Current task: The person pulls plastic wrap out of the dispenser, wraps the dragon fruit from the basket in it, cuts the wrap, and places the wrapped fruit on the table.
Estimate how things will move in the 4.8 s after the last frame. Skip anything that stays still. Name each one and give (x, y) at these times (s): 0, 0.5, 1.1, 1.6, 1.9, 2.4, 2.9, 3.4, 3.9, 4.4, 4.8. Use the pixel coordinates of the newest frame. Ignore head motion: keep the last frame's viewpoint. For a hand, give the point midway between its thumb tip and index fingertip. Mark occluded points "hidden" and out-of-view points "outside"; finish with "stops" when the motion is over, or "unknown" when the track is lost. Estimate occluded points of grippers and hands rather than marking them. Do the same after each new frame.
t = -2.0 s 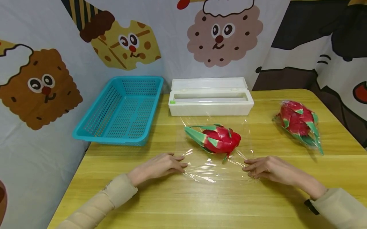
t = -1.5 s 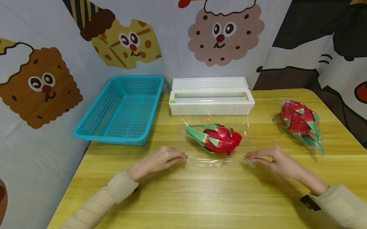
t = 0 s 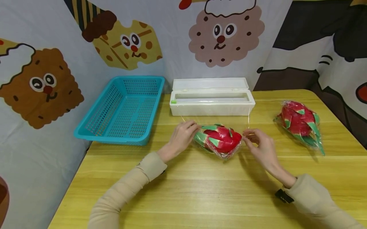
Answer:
red and green dragon fruit: (220, 140) (220, 139) (218, 135) (215, 129) (215, 126) (216, 121) stops
clear plastic wrap sheet: (218, 136) (218, 134) (216, 131) (214, 126) (214, 123) (214, 120) stops
left hand: (201, 129) (206, 139) (204, 133) (203, 126) (203, 123) (204, 122) (206, 121) (198, 115) (179, 100) (177, 100) (176, 102)
right hand: (246, 136) (236, 144) (232, 137) (229, 127) (226, 125) (226, 121) (226, 118) (231, 113) (216, 103) (183, 105) (172, 106)

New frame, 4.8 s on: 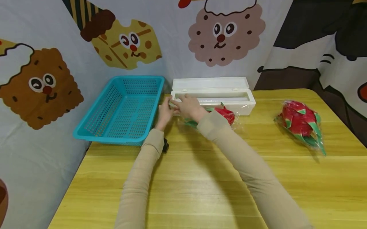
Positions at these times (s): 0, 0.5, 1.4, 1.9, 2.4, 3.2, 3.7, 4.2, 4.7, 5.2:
left hand: (175, 102) (176, 101) (177, 100) (177, 101) (177, 100) (177, 101) (177, 100) (177, 100) (180, 101) (183, 108)
right hand: (172, 106) (174, 107) (186, 105) (188, 105) (190, 105) (234, 100) (240, 104) (246, 105) (246, 105) (245, 109)

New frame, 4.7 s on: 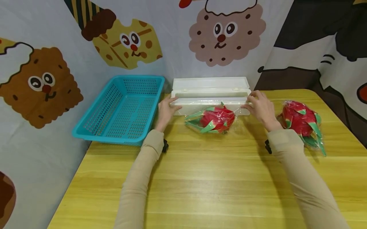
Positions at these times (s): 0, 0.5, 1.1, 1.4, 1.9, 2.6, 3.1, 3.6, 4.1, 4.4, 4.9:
left hand: (181, 101) (183, 107) (189, 119) (195, 125) (196, 124) (194, 120) (193, 121) (193, 128) (193, 127) (195, 126) (194, 124)
right hand: (246, 105) (245, 109) (241, 119) (238, 122) (238, 119) (238, 119) (236, 119) (236, 121) (233, 117) (227, 119) (229, 123)

